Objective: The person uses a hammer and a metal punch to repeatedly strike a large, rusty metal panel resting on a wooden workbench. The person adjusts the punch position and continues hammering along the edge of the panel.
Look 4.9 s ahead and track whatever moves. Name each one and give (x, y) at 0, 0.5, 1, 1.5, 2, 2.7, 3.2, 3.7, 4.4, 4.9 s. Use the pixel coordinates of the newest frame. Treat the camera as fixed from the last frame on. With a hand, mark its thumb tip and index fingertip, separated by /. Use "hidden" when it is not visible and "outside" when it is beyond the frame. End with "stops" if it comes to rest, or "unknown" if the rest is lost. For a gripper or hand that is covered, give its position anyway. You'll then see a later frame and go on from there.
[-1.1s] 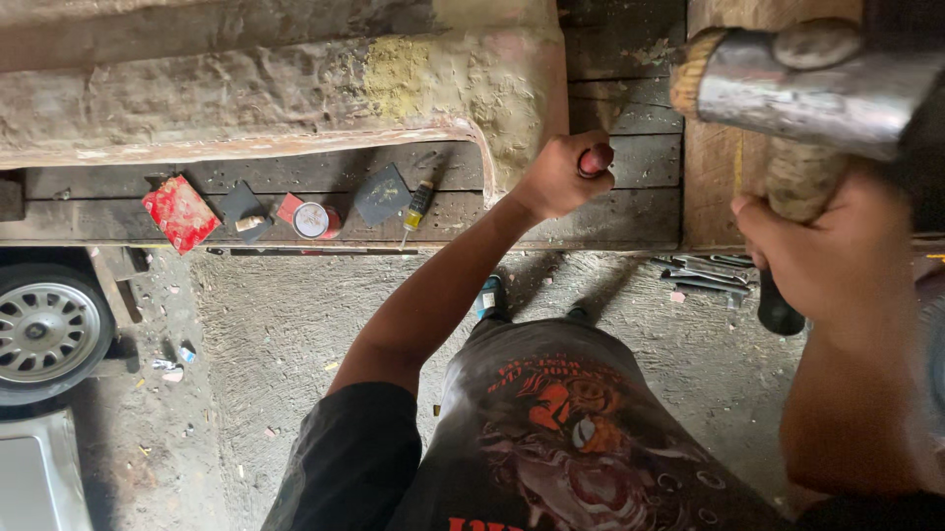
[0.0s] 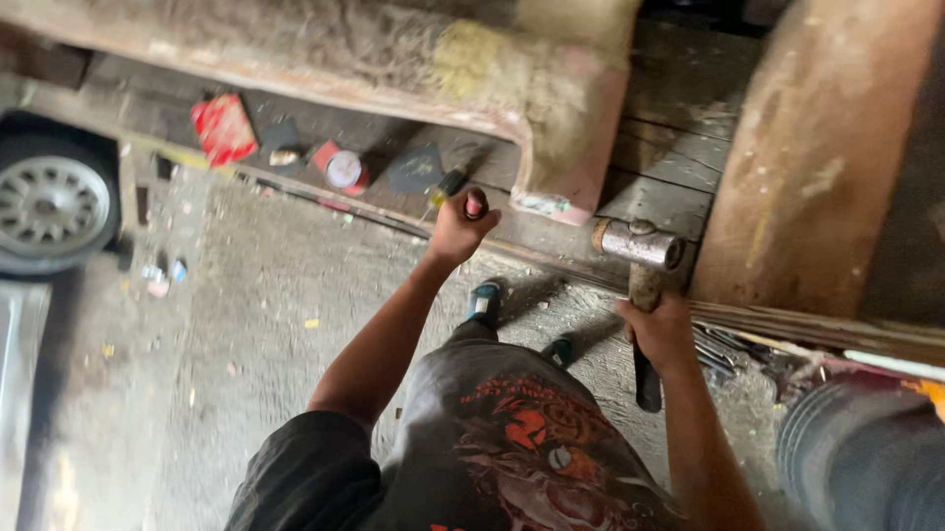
metal-headed hammer: (642, 268) (547, 256) (519, 226) (531, 225) (525, 224) (601, 297) (725, 293) (712, 291) (738, 252) (780, 195)
red-handled screwdriver: (475, 205) (389, 235) (412, 173) (447, 151) (411, 159) stops
yellow and black screwdriver punch: (444, 190) (444, 190) (444, 190) (444, 190) (453, 195) (465, 168) (562, 183) (581, 184) (603, 196) (601, 176)
left hand: (497, 215)/(480, 215) (419, 244)/(404, 239) (439, 192)/(436, 178) (468, 178)/(464, 160) (479, 212)/(462, 188) (517, 198)/(512, 179) (583, 191)/(581, 188) (588, 198)/(587, 198) (614, 219)/(608, 207) (616, 195)/(610, 186)
right hand: (619, 302)/(630, 307) (535, 286)/(544, 284) (505, 252)/(509, 246) (512, 244)/(518, 240) (507, 243)/(511, 246) (565, 305)/(577, 312) (672, 303)/(687, 307) (666, 304)/(683, 305) (687, 264)/(697, 266) (723, 233)/(736, 224)

